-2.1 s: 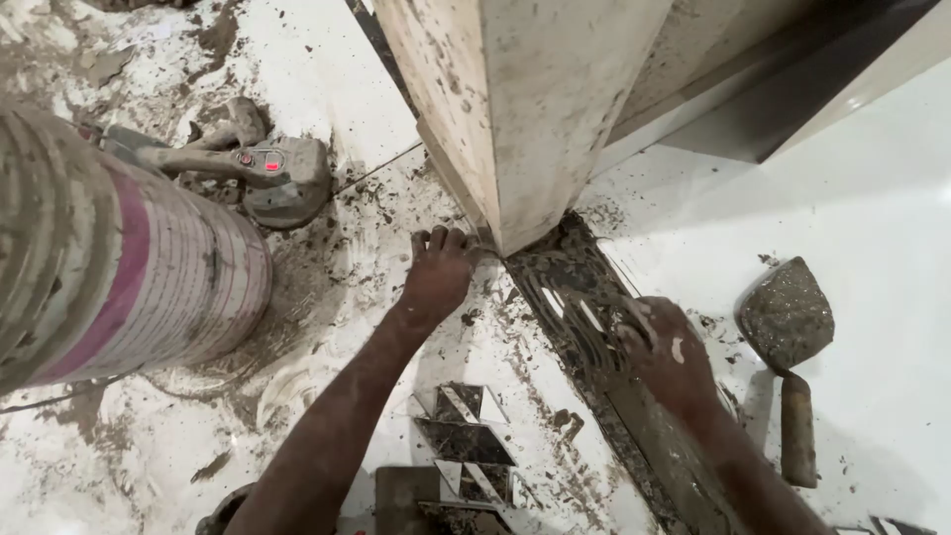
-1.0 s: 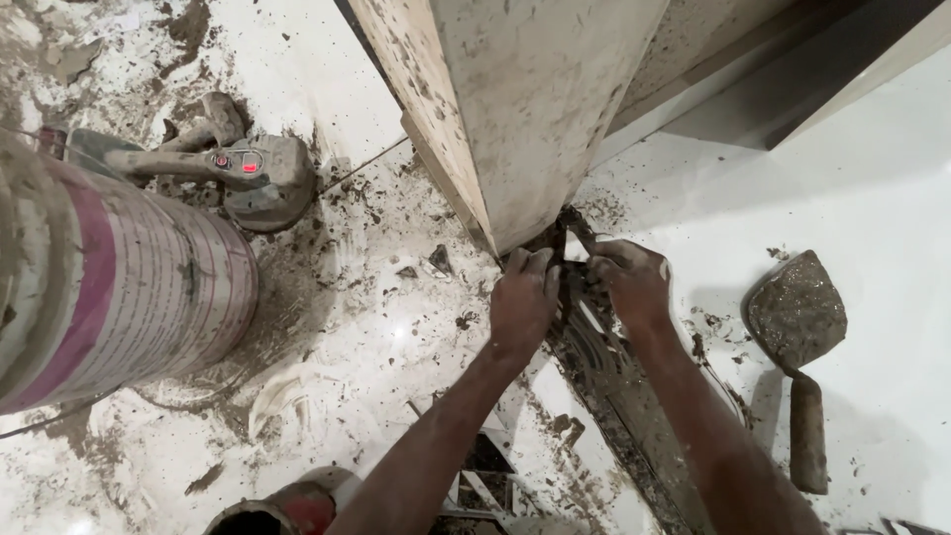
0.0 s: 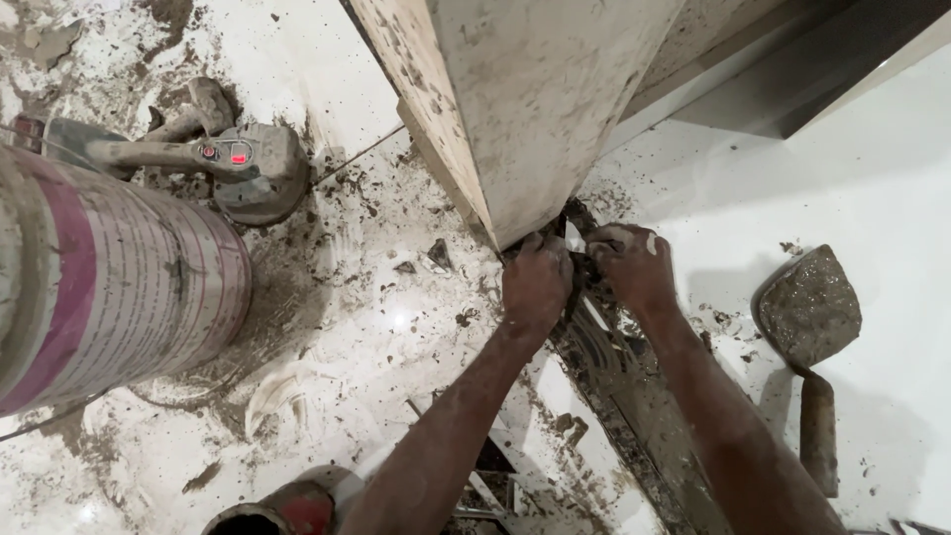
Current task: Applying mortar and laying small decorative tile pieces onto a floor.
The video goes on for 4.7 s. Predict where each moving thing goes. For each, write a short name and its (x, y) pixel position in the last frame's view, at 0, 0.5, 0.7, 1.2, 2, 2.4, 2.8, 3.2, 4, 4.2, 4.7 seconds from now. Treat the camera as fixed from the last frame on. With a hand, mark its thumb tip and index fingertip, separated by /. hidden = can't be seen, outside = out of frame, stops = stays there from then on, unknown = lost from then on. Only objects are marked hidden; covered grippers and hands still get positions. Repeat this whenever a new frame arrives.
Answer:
left hand: (569, 254)/(557, 246) (567, 251)/(555, 246) (569, 254)/(557, 249) (567, 257)/(552, 249) (565, 257)/(548, 248) (569, 256)/(556, 250) (570, 258)/(556, 249) (573, 259)/(557, 245) (573, 254)/(556, 252) (548, 269)/(547, 255) (468, 253)/(455, 244)
right hand: (604, 259)/(595, 257) (616, 273)/(602, 253) (607, 268)/(596, 251) (590, 245)/(612, 227) (578, 241)/(605, 221) (579, 237)/(597, 232) (587, 244)/(600, 238) (585, 255)/(594, 246) (583, 253)/(602, 241) (591, 237)/(611, 216) (606, 250)/(611, 231)

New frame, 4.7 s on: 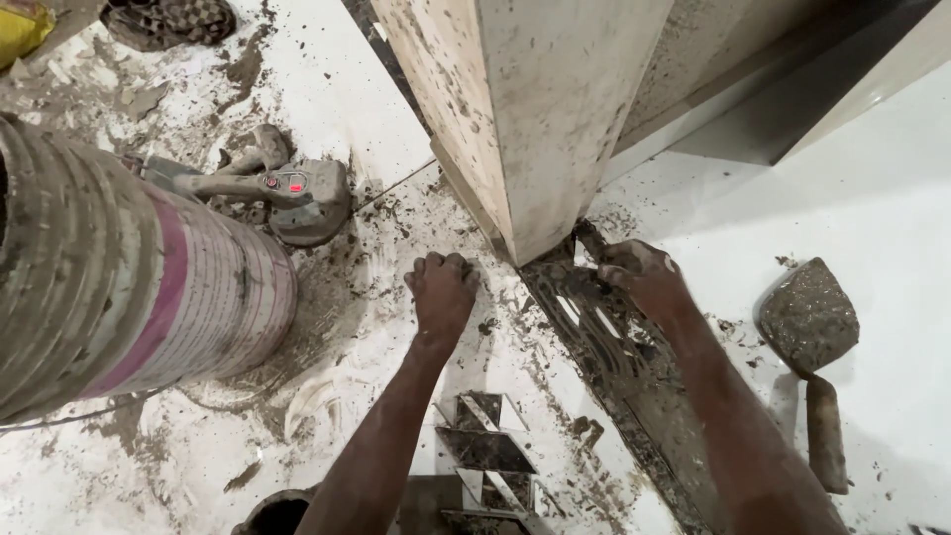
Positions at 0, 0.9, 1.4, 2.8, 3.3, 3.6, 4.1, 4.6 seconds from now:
small dark triangular tile: (462, 276) (476, 275) (540, 283) (552, 265) (561, 258) (561, 257) (564, 249) (564, 249)
thin white tile sliver: hidden hidden (452, 288) (452, 288) (452, 288) (452, 288) (479, 287) (505, 286)
left hand: (477, 275)/(465, 268) (487, 279)/(482, 268) (549, 289)/(526, 277) (556, 275)/(549, 269) (558, 279)/(548, 293) (558, 277)/(550, 280) (482, 284)/(480, 272) (502, 292)/(506, 286)
right hand: (602, 271)/(606, 254) (610, 266)/(609, 252) (570, 296)/(569, 290) (574, 260)/(580, 255) (580, 254)/(597, 238) (576, 256)/(584, 249) (589, 283)/(590, 285) (594, 319)/(599, 306)

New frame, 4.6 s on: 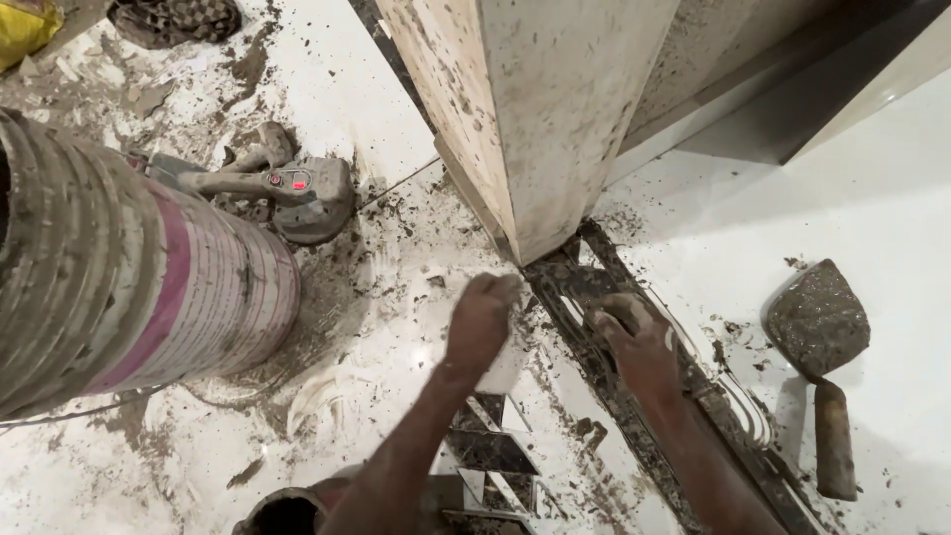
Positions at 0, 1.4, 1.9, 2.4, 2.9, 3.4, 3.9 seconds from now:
thin white tile sliver: (513, 285) (558, 257) stops
left hand: (510, 291)/(514, 286) (560, 286)/(546, 262) (563, 289)/(552, 266) (564, 296)/(559, 272) (562, 295)/(559, 283) (557, 293)/(550, 276) (550, 295)/(538, 276)
right hand: (602, 317)/(607, 305) (573, 262)/(579, 257) (580, 287)/(576, 267) (578, 305)/(576, 272) (583, 299)/(578, 274) (628, 253)/(625, 244) (642, 294)/(618, 271)

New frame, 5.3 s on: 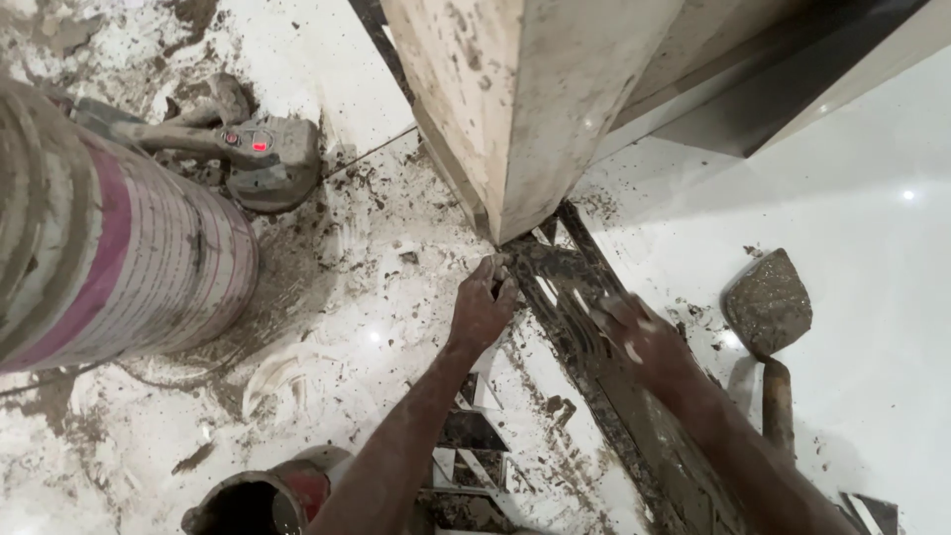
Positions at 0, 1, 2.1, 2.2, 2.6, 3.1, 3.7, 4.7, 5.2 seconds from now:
tiny dark tile chip: (407, 257) (407, 257) (407, 257) (407, 257) (406, 253) (530, 264) (518, 249) hidden hidden
left hand: (511, 282)/(503, 260) (508, 283)/(502, 262) (507, 282)/(504, 263) (505, 280)/(506, 266) (410, 264)/(412, 248) (517, 282)/(529, 259) (515, 282)/(507, 258) (521, 282)/(524, 247) (518, 285)/(521, 245)
right hand: (612, 315)/(595, 314) (545, 281)/(566, 245) (544, 287)/(537, 249) (539, 287)/(532, 249) (572, 338)/(573, 324) (553, 288)/(558, 276) (546, 251)/(547, 244) (540, 278)/(539, 245) (545, 279)/(544, 241)

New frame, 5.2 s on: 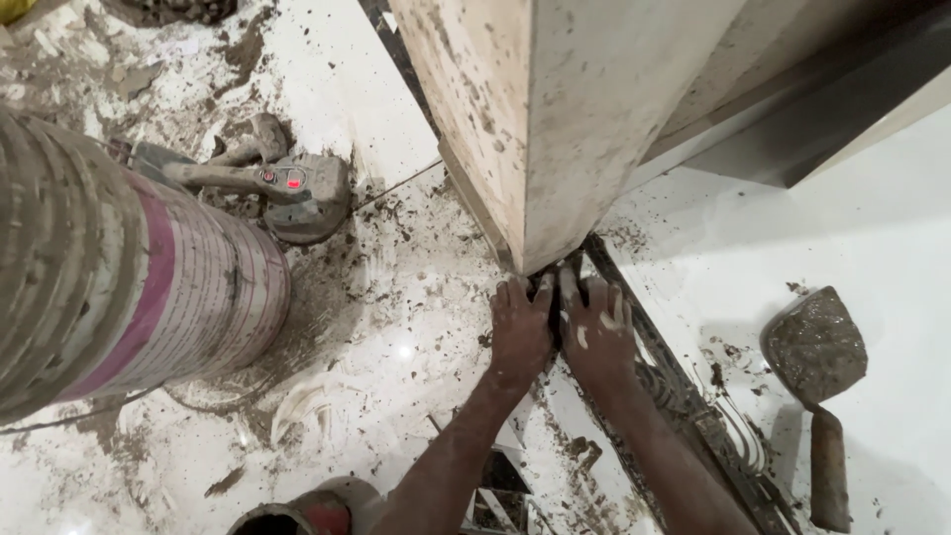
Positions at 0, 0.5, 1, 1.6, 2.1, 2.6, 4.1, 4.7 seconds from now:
white triangular tile: (511, 431) (511, 431) (511, 431) (511, 431) (511, 431) (511, 431) (511, 431) (545, 442)
left hand: (541, 316)/(544, 276) (525, 338)/(559, 301) (506, 377)/(525, 341) (626, 406)/(619, 371) (624, 406)/(610, 378) (605, 409)/(614, 373) (475, 442)/(481, 414) (530, 451)/(539, 421)
right hand: (568, 313)/(568, 275) (641, 495)/(648, 474) outside (682, 427)/(697, 406) (678, 446)/(679, 416) (672, 443)/(679, 401) (528, 493)/(532, 461) (565, 460)/(556, 434)

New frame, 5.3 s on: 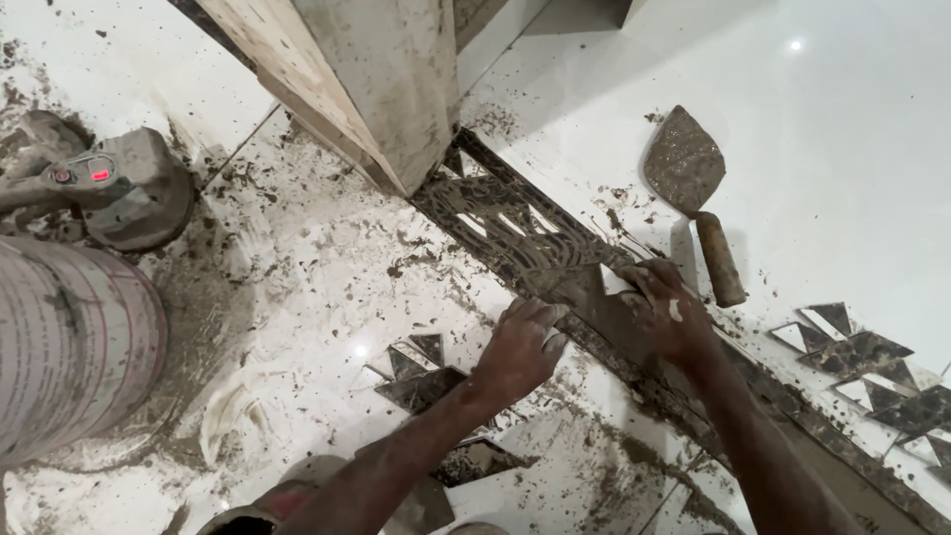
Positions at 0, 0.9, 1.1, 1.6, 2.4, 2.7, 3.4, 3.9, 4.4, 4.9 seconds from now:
dark marble parallelogram tile: (422, 389) (422, 389) (422, 389) (422, 389) (422, 389) (422, 389) (422, 389) (441, 414) (443, 414) (499, 388)
left hand: (565, 337)/(561, 308) (607, 300)/(602, 261) (597, 288)/(601, 260) (600, 294)/(603, 261) (593, 301)/(598, 276) (592, 290)/(594, 270) (402, 444)/(389, 385) (406, 439)/(404, 379) (386, 421)/(403, 381) (440, 395)/(422, 357)
right hand: (629, 297)/(625, 267) (635, 300)/(628, 273) (639, 304)/(630, 277) (640, 315)/(635, 280) (635, 308)/(633, 282) (630, 306)/(632, 279) (487, 401)/(484, 372) (477, 422)/(474, 387) (480, 435)/(480, 390) (523, 404)/(521, 369)

